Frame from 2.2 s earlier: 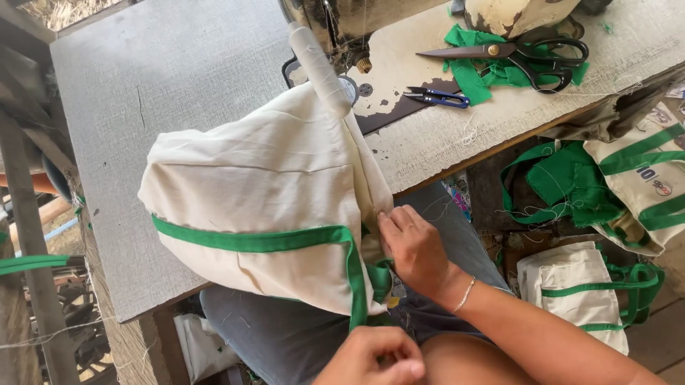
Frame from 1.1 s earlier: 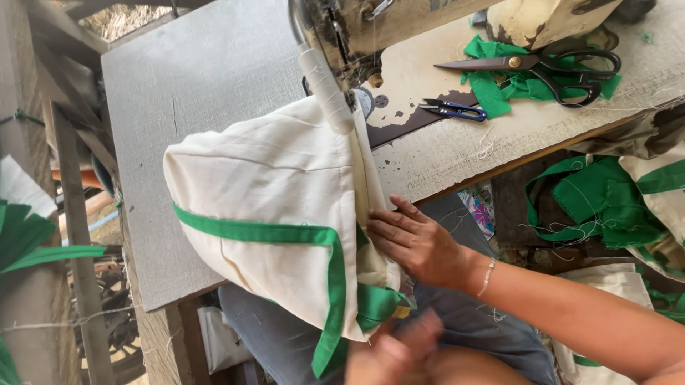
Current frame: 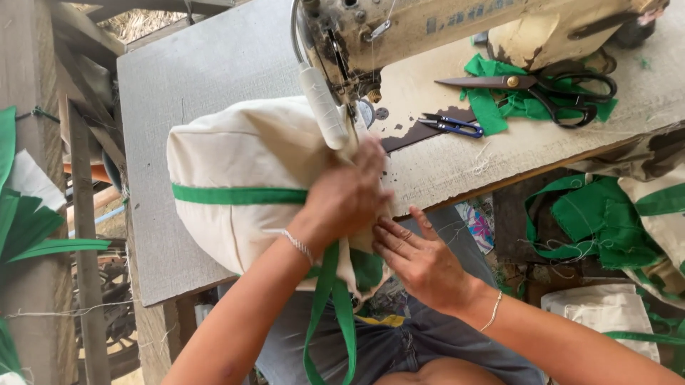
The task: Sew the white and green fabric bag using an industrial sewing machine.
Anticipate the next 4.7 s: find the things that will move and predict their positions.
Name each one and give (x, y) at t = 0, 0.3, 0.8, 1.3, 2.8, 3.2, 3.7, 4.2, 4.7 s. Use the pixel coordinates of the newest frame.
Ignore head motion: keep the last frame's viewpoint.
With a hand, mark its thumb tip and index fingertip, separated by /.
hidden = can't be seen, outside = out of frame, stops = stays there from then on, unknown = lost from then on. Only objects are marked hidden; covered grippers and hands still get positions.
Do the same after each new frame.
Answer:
white fabric bag with green straps: (273, 192) (278, 200) (278, 216) (274, 207) (278, 214) (278, 206) (276, 191) (256, 141) (243, 160)
left hand: (390, 187)/(380, 148) (395, 174)/(391, 143) (360, 246)/(368, 207) (358, 247)/(373, 221) (376, 300)/(373, 229) (383, 291)/(375, 225) (379, 264)/(374, 204) (346, 198)/(345, 149) (287, 281)/(249, 237)
right hand: (386, 257)/(371, 246) (389, 260)/(372, 251) (388, 260)/(374, 250) (392, 256)/(370, 245) (389, 263)/(374, 250) (388, 260)/(376, 243) (383, 238)/(371, 222) (361, 173)/(355, 169) (355, 180)/(353, 173)

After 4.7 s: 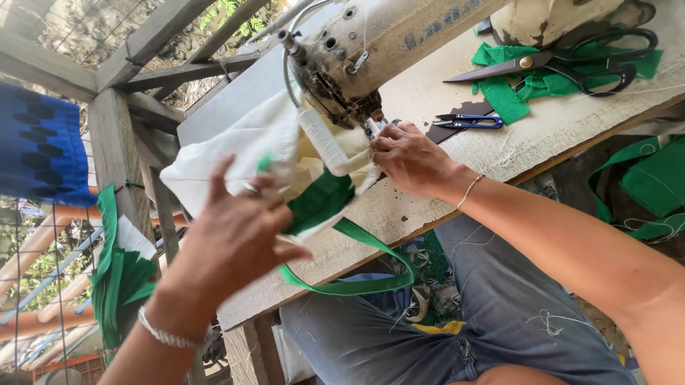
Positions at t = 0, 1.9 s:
white fabric bag with green straps: (268, 166) (272, 210)
left hand: (312, 260)/(275, 227) outside
right hand: (371, 166)/(369, 160) (358, 168)/(350, 165)

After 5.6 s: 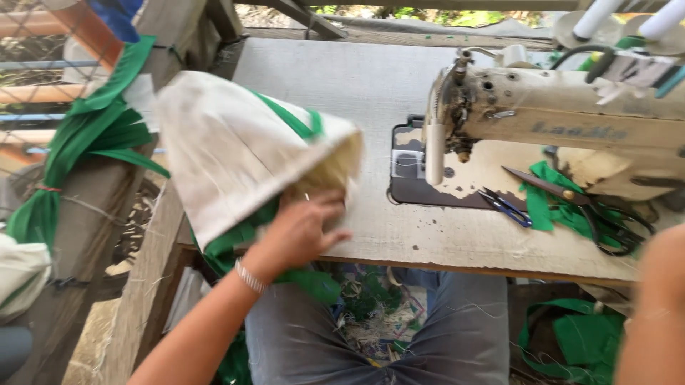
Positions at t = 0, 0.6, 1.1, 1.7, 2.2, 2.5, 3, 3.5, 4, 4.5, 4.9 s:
white fabric bag with green straps: (252, 160) (269, 173) (266, 173) (282, 205) (298, 190) (333, 220) (327, 274) (347, 279) (361, 303) (357, 301) (353, 304)
left hand: (349, 231)/(339, 215) (339, 245)/(339, 245) (324, 227)/(330, 219) (270, 130)/(302, 143) (265, 102)/(281, 87) (289, 128)/(309, 120) (300, 142)/(333, 128) (323, 192)/(339, 192) (301, 283)/(290, 285) (279, 289)/(296, 278) (283, 288)/(251, 274)
right hand: (644, 208)/(626, 214) (403, 236)/(411, 243) (392, 226)/(395, 222) (325, 248)/(339, 226) (257, 184)/(262, 180) (323, 174)/(329, 172) (327, 207)/(333, 212) (356, 230)/(368, 231) (367, 245)/(376, 240) (347, 315)/(354, 311) (359, 321)/(339, 312)

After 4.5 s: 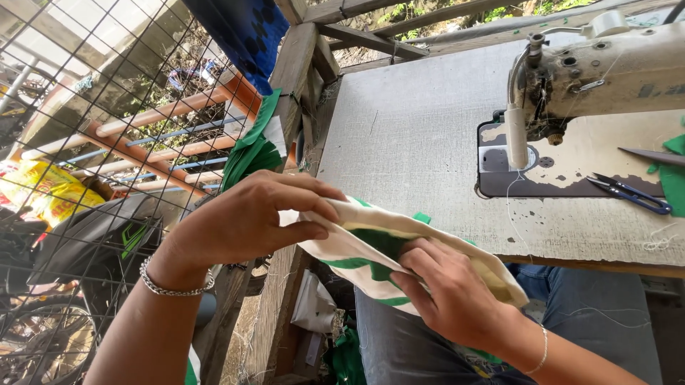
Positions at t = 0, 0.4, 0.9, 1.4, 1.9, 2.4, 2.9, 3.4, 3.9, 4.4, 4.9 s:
white fabric bag with green straps: (396, 257) (395, 262) (398, 267) (389, 268) (371, 264) (368, 264) (377, 262) (392, 266) (374, 167) (388, 172) (382, 176)
left hand: (329, 235)/(339, 226) (333, 236)/(309, 222) (337, 236)/(313, 225) (329, 227)/(312, 230) (341, 163)/(337, 177) (348, 180)/(342, 181) (343, 184)/(349, 177) (393, 217)/(382, 212) (395, 73)/(377, 83) (464, 158)/(469, 124) (435, 156)/(455, 160)
right hand: (393, 275)/(403, 275) (405, 282)/(393, 280) (380, 278)/(382, 281) (389, 243)/(391, 241) (386, 204)/(392, 198) (380, 241)/(377, 240) (393, 204)/(396, 197) (398, 219)/(395, 200) (441, 233)/(438, 213) (428, 261)/(433, 274) (429, 254)/(437, 243)

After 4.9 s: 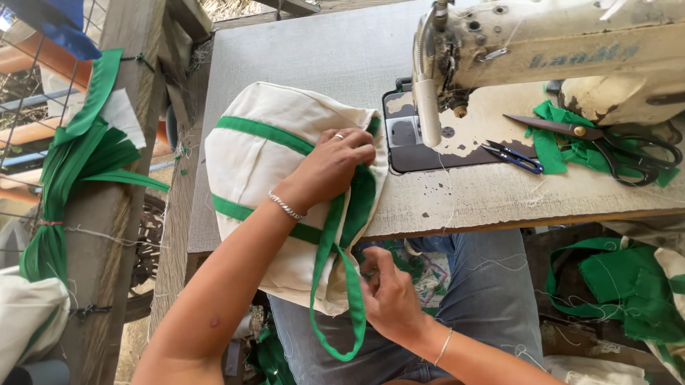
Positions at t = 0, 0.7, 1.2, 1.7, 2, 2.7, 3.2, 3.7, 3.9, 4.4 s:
white fabric bag with green straps: (291, 192) (286, 193) (276, 191) (274, 194) (278, 193) (291, 196) (299, 195) (312, 186) stops
left hand: (347, 162)/(369, 166) (346, 239)/(345, 239) (356, 233)/(354, 205) (355, 234)/(361, 226) (360, 238)/(361, 233) (390, 281)/(363, 226) (354, 260)/(369, 245) (363, 260)/(372, 247) (359, 267)/(370, 256) (382, 270)/(373, 241)
right hand: (356, 276)/(362, 262) (365, 268)/(365, 273) (380, 227)/(387, 234) (369, 225)/(372, 223) (376, 217)/(384, 230) (371, 233)/(387, 240) (370, 251)/(389, 260) (386, 260)/(379, 252) (369, 269)/(378, 266) (382, 249)/(378, 244)

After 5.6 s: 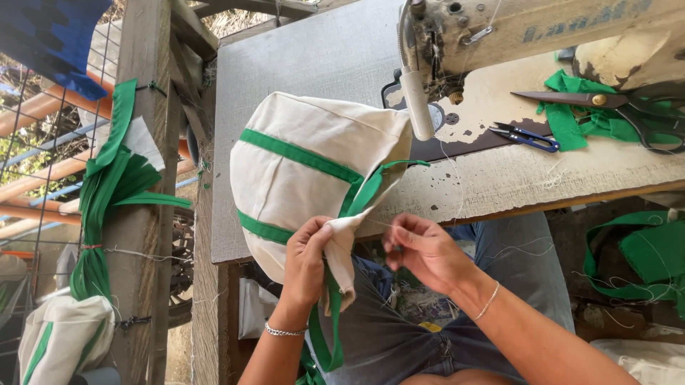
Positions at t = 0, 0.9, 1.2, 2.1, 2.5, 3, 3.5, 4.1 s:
white fabric bag with green straps: (316, 187) (316, 190) (311, 197) (305, 196) (309, 193) (318, 201) (305, 196) (309, 204)
left hand: (331, 227)/(342, 235) (381, 214)/(385, 206) (379, 217)/(374, 189) (369, 228)/(367, 192) (355, 238)/(367, 202) (363, 240)/(369, 200) (387, 218)/(399, 189) (387, 226)/(401, 191)
right hand: (392, 226)/(391, 232) (402, 190)/(395, 196) (384, 198)/(388, 184) (401, 252)/(401, 247) (388, 242)/(383, 244) (398, 276)/(391, 274) (388, 255)/(392, 250) (398, 261)/(394, 253)

